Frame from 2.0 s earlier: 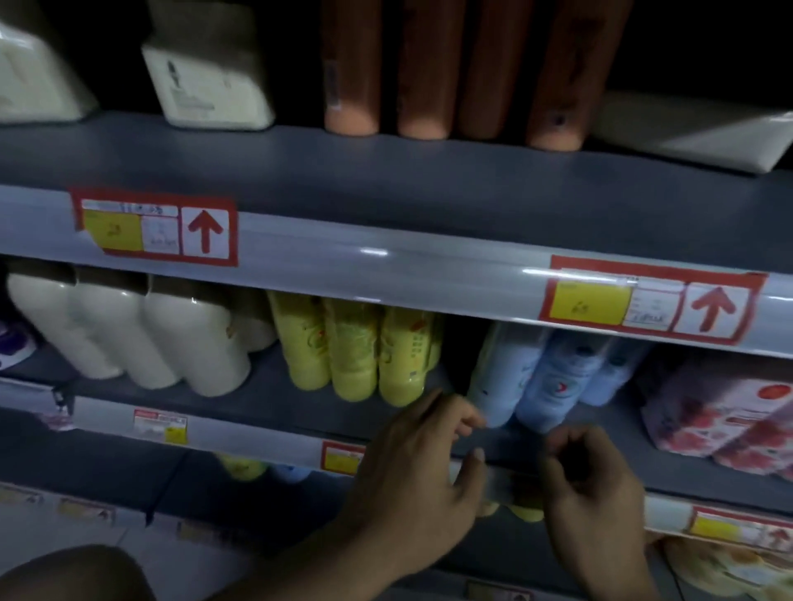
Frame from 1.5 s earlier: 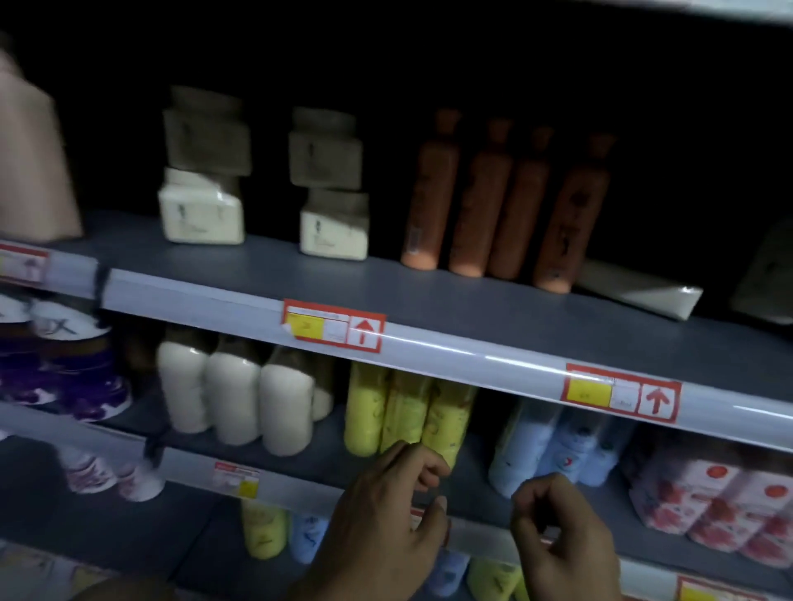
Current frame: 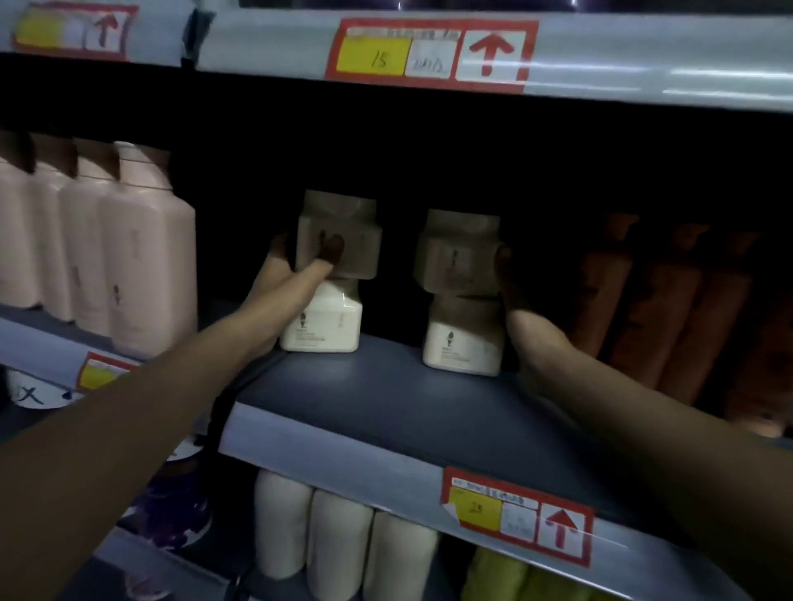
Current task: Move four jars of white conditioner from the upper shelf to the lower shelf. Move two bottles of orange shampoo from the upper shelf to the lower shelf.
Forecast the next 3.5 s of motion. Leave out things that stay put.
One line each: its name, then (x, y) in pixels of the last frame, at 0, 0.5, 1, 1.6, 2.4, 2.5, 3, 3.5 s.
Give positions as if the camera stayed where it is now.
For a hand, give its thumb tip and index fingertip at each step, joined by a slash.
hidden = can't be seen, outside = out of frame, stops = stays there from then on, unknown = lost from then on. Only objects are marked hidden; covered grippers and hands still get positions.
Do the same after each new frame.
white square conditioner jar: (338, 235) (349, 239) (356, 250) (340, 255) stops
white square conditioner jar: (323, 317) (330, 319) (340, 339) (329, 353) (327, 359) (327, 359) (334, 353) (334, 353)
white square conditioner jar: (460, 253) (458, 254) (458, 266) (446, 272) (451, 273) stops
white square conditioner jar: (465, 335) (458, 339) (430, 366) (419, 385) (420, 384) (421, 384) (443, 382) (443, 382)
left hand: (341, 243)/(319, 233) (346, 238)/(346, 257) (347, 238)/(362, 276) (303, 216)/(352, 268) (302, 229)/(351, 276) (301, 229)/(351, 277) (324, 294)/(297, 275) (576, 464)/(589, 410)
right hand: (490, 250)/(483, 280) (477, 245)/(455, 263) (488, 260)/(447, 304) (456, 277)/(462, 294) (457, 278)/(475, 299) (454, 277)/(475, 298) (500, 311)/(522, 296) (748, 493)/(752, 435)

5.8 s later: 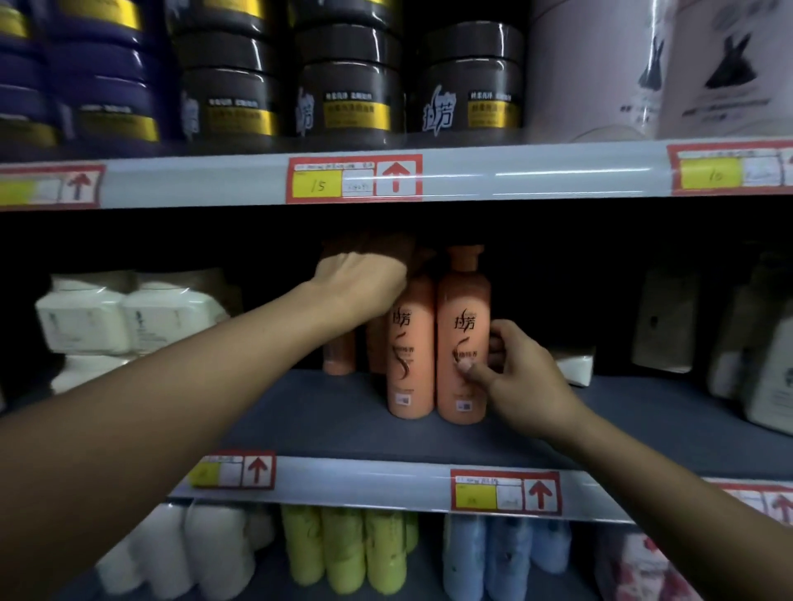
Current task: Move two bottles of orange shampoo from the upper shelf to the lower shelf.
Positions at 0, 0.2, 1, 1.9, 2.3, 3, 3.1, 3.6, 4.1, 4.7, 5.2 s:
orange shampoo bottle: (339, 352) (339, 352) (339, 352) hidden hidden hidden hidden (313, 312) (288, 335) (312, 352) (340, 352)
orange shampoo bottle: (377, 344) hidden hidden hidden hidden hidden hidden (432, 302) (452, 331) (422, 348) (403, 348)
orange shampoo bottle: hidden (393, 346) (374, 345) (343, 331) (340, 327) (343, 328) (343, 328) (343, 328) (343, 328) (343, 328) hidden
orange shampoo bottle: (463, 337) (448, 345) (430, 349) (394, 330) (391, 326) (389, 326) (389, 326) (389, 326) (389, 326) (389, 326) hidden
right hand: (460, 359)/(470, 330) (446, 371)/(457, 327) (414, 406)/(435, 362) (380, 384)/(400, 350) (385, 388)/(396, 353) (415, 349)/(421, 354) (419, 349)/(425, 352) (431, 342)/(428, 342) (444, 372)/(449, 353) (424, 392)/(422, 368) (387, 401)/(418, 356)

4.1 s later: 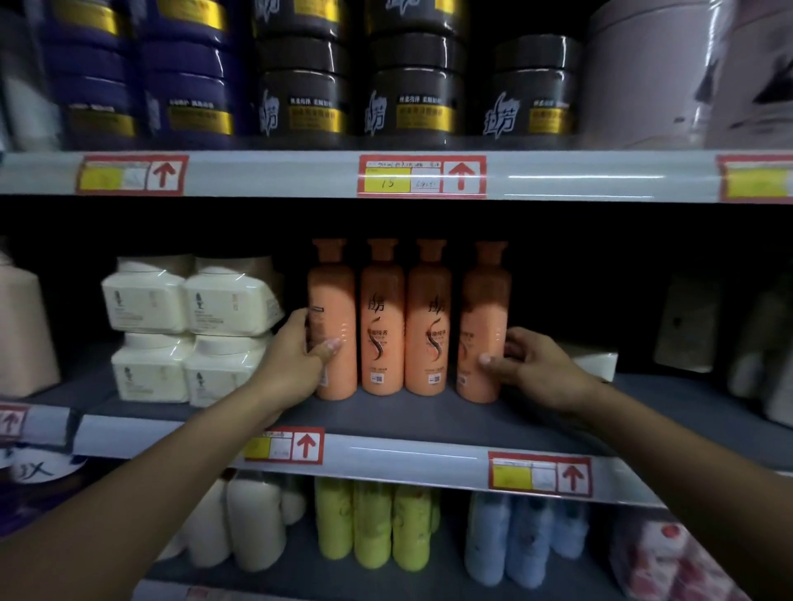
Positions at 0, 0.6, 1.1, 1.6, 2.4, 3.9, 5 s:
orange shampoo bottle: (332, 322) (360, 338) (386, 340) (387, 335) (388, 335) (387, 335) (423, 334)
orange shampoo bottle: (483, 325) (458, 341) (439, 340) (441, 337) (441, 336) (442, 336) (478, 336)
left hand: (337, 338)/(333, 318) (369, 361)/(351, 324) (402, 370)/(350, 309) (420, 374)/(367, 314) (399, 359)/(363, 327) (411, 379)/(358, 335) (459, 369)/(422, 319)
right hand: (479, 362)/(482, 345) (463, 379)/(461, 357) (430, 386)/(456, 346) (410, 395)/(429, 325) (417, 396)/(432, 332) (416, 394)/(440, 327) (438, 391)/(467, 321)

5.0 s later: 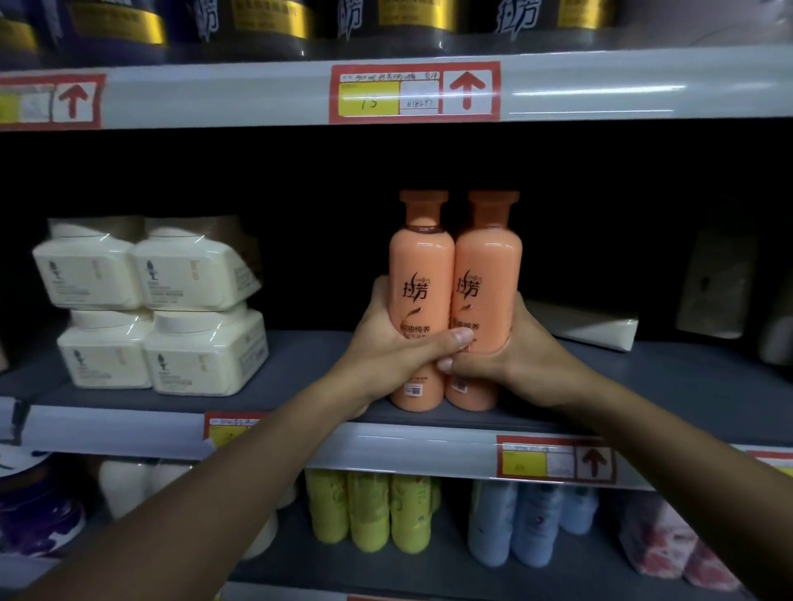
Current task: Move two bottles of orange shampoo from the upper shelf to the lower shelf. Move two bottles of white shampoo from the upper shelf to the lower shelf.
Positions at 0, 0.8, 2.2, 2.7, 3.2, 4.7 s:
orange shampoo bottle: (420, 304) (439, 304) (445, 307) stops
orange shampoo bottle: (484, 304) (504, 305) stops
white pump shampoo bottle: (585, 325) (585, 325) (615, 321) (614, 326) (592, 368) (635, 315)
white pump shampoo bottle: (717, 279) (717, 279) (717, 279) (730, 257) (695, 256) (787, 320)
left hand: (463, 343)/(418, 286) (494, 353)/(423, 277) (662, 337)/(632, 296) (677, 329)/(635, 334) (648, 350)/(570, 315) (712, 369)/(610, 282)
right hand: (439, 369)/(470, 288) (472, 385)/(492, 303) (720, 358)/(728, 309) (656, 303)/(688, 290) (680, 305)/(706, 276) (744, 371)/outside

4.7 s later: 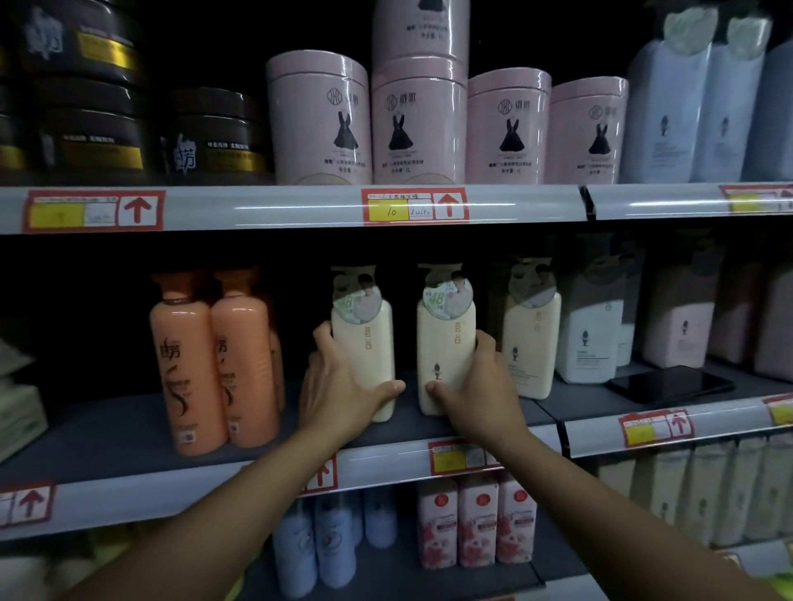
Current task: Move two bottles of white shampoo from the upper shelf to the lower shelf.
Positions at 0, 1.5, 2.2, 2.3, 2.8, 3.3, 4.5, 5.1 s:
white pump shampoo bottle: (363, 351) (392, 325) (383, 320) stops
white pump shampoo bottle: (446, 344) (441, 324) stops
white pump shampoo bottle: (530, 335) (530, 335) (530, 335) (530, 335) (528, 330) (552, 333) (525, 347) (484, 347)
white pump shampoo bottle: (498, 310) (498, 310) (498, 310) (498, 310) (498, 310) (505, 308) (464, 349) (408, 352)
left hand: (406, 386)/(338, 328) (434, 357)/(375, 357) (403, 377)/(394, 351) (424, 382)/(424, 362) (481, 354)/(480, 334) (515, 341)/(492, 338) (502, 373)/(440, 339) (428, 382)/(380, 346)
right hand: (429, 384)/(467, 335) (429, 360)/(461, 341) (485, 375)/(484, 380) (502, 373)/(502, 374) (519, 367)/(558, 342) (547, 364)/(576, 336) (527, 383)/(537, 348) (471, 390)/(493, 347)

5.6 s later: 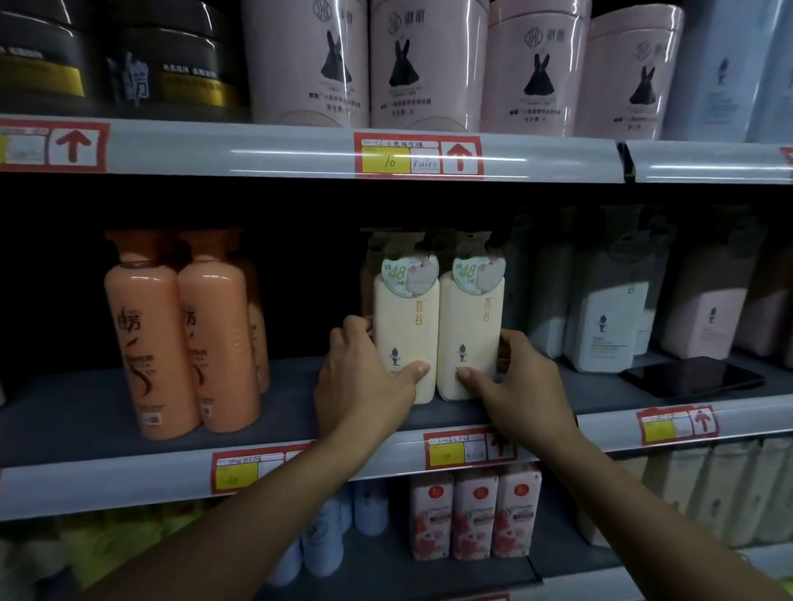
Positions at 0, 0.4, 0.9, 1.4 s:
left hand: (425, 359)/(372, 324) (421, 354)/(368, 327) (416, 355)/(365, 319) (371, 389)/(360, 345)

